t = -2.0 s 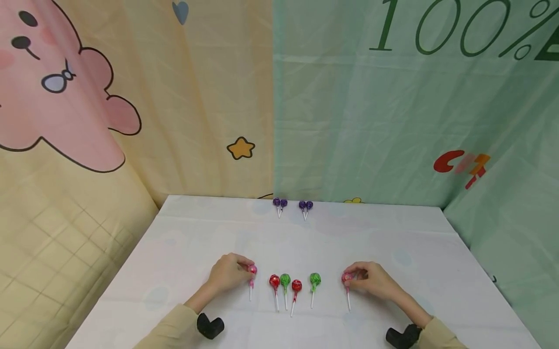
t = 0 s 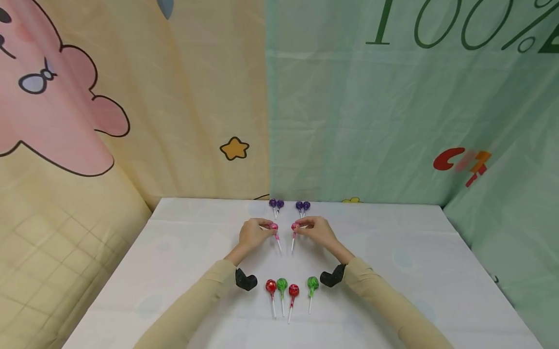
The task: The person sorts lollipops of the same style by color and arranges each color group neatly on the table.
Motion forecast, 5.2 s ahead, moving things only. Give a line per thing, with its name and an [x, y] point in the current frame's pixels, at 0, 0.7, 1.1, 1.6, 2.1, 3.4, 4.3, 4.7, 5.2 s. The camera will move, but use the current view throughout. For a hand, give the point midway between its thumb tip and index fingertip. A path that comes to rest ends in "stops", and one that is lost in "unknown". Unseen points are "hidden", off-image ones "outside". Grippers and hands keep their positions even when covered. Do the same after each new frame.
pink lollipop: [294, 233] [285, 223] [280, 223] stops
left hand: [273, 229] [270, 220] [270, 220] [268, 222] [270, 222] [267, 227] [273, 249] [271, 264] [270, 279]
right hand: [293, 228] [283, 219] [279, 220] [278, 221] [278, 222] [287, 227] [302, 253] [308, 269] [312, 283]

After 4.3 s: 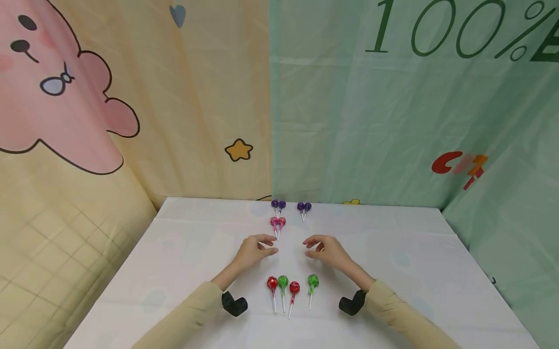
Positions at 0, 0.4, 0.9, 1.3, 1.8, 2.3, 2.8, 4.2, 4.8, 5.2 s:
red lollipop: [273, 289] [273, 289] [273, 289] [273, 289] [274, 289] [274, 289] [273, 289] [274, 289] [270, 283] [269, 275]
red lollipop: [293, 294] [293, 294] [293, 294] [293, 294] [294, 293] [294, 293] [293, 293] [293, 293] [296, 285] [296, 275]
left hand: [275, 246] [273, 261] [272, 276] [275, 281] [272, 283] [272, 284] [271, 285] [271, 285] [267, 279] [265, 271]
right hand: [303, 251] [309, 266] [313, 280] [304, 282] [293, 287] [292, 288] [291, 290] [290, 290] [293, 281] [294, 272]

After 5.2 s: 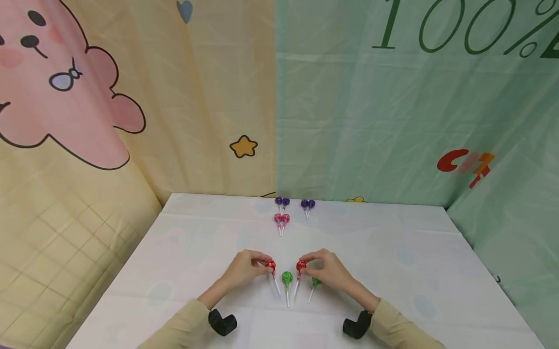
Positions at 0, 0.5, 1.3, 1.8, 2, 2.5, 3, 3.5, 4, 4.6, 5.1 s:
red lollipop: [273, 271] [271, 252] [276, 237] stops
red lollipop: [300, 271] [298, 252] [289, 238] [289, 238] stops
left hand: [270, 267] [268, 247] [273, 233] [276, 234] [277, 235] [276, 236] [275, 235] [274, 237] [274, 237] [271, 235] [272, 244]
right hand: [298, 268] [297, 248] [287, 235] [287, 235] [287, 235] [286, 236] [283, 237] [284, 238] [284, 237] [290, 234] [303, 240]

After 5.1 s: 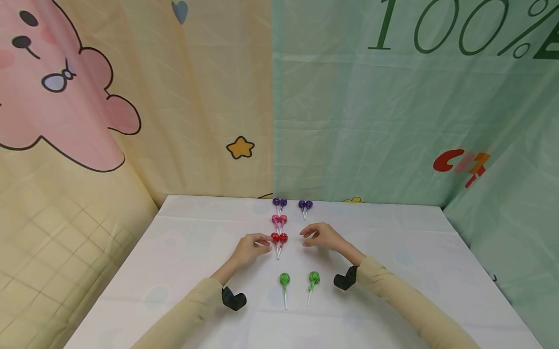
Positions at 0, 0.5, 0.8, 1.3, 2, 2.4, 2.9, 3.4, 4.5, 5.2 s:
green lollipop: [285, 285] [285, 285] [285, 285] [285, 284] [286, 283] [286, 284] [286, 284] [286, 285] [281, 278] [275, 264]
green lollipop: [313, 283] [313, 283] [313, 283] [312, 283] [312, 283] [313, 284] [314, 283] [314, 284] [312, 280] [293, 266]
left hand: [270, 245] [275, 261] [278, 268] [286, 277] [286, 281] [287, 282] [287, 282] [287, 282] [282, 274] [274, 260]
right hand: [300, 241] [310, 257] [315, 262] [314, 273] [314, 281] [314, 281] [315, 281] [314, 281] [312, 277] [294, 263]

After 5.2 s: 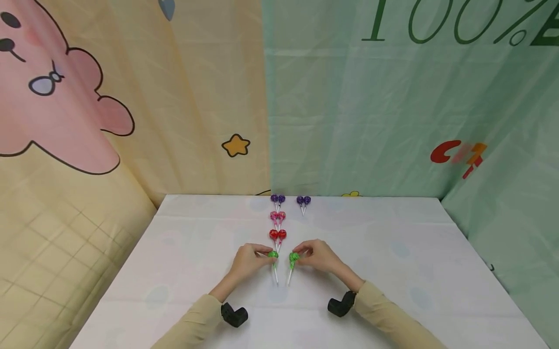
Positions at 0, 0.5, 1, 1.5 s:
right hand: [293, 260] [284, 259] stops

